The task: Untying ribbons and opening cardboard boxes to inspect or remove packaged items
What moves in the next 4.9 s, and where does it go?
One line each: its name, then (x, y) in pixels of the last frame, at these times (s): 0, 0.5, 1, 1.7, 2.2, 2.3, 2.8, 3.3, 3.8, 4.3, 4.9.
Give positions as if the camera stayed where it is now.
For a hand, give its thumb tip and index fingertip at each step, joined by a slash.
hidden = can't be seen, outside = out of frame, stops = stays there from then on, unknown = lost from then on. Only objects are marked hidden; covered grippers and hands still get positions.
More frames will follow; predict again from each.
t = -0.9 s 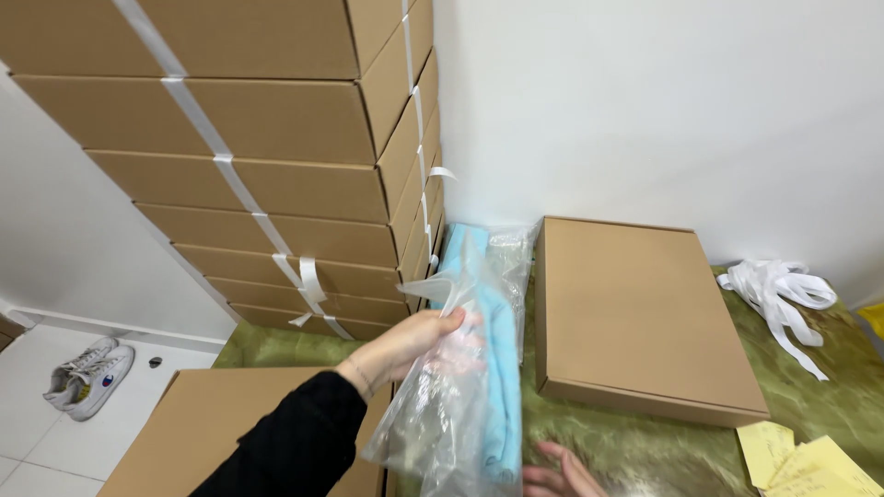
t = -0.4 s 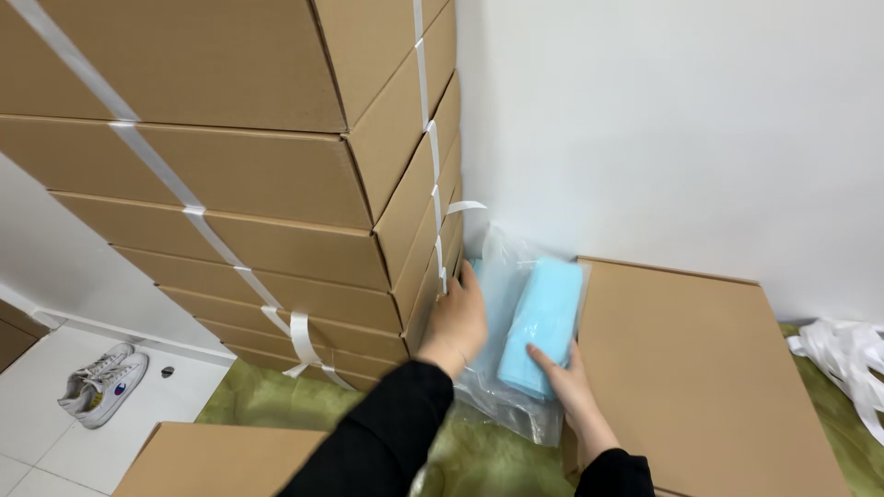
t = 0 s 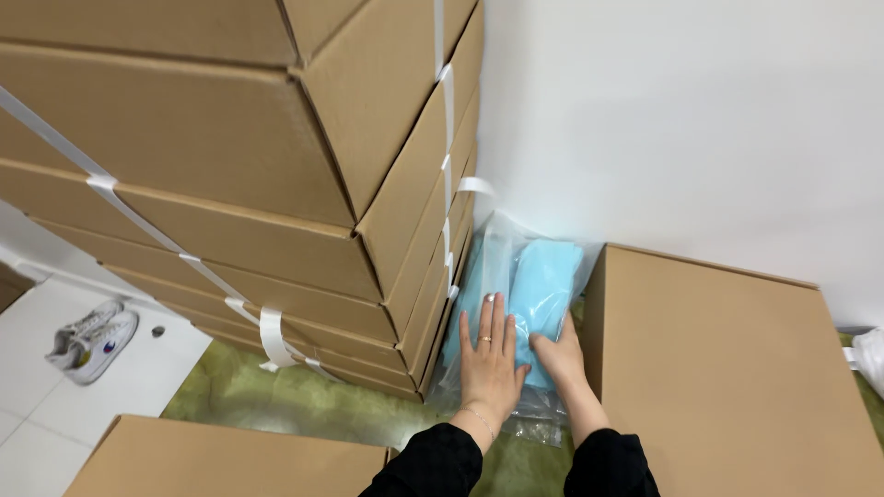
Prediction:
brown cardboard mailer box: (228, 465) (228, 465) (228, 465) outside outside outside outside outside outside outside outside
left hand: (530, 365)/(513, 312) (501, 395)/(486, 341) outside outside outside outside outside outside outside outside outside
right hand: (536, 339)/(557, 300) (520, 372)/(564, 334) outside outside outside outside outside outside outside outside outside

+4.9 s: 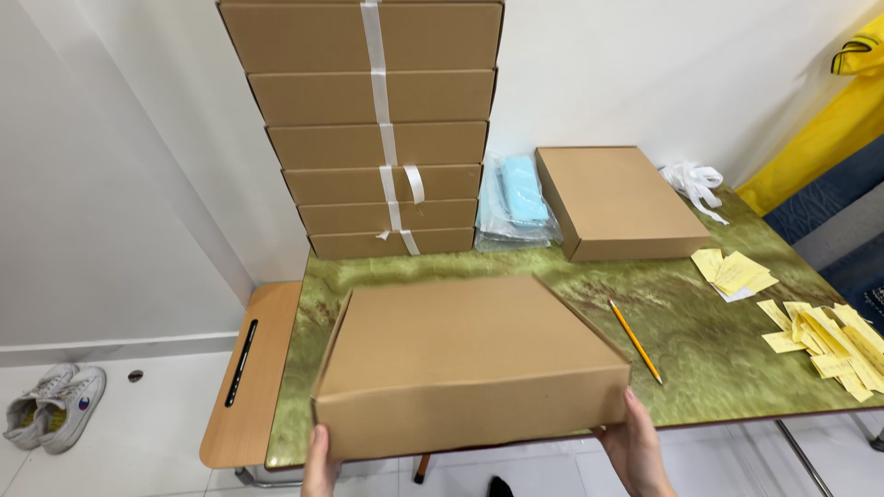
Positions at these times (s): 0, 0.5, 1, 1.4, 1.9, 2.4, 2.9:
brown cardboard mailer box: (463, 359) (510, 301) (658, 241) (653, 206) (671, 198) (649, 175) (627, 179)
left hand: (321, 429)/(328, 410) (407, 374)/(394, 363) (571, 288)/(548, 279) (587, 227)/(557, 230) (566, 134)/(546, 150) (625, 241)/(568, 228) (578, 254)/(550, 236)
right hand: (627, 392)/(604, 374) (638, 354)/(636, 348) (793, 293)/(779, 298) (760, 253)/(749, 266) (737, 263)/(713, 266) (678, 229)/(683, 257) (693, 207)/(694, 231)

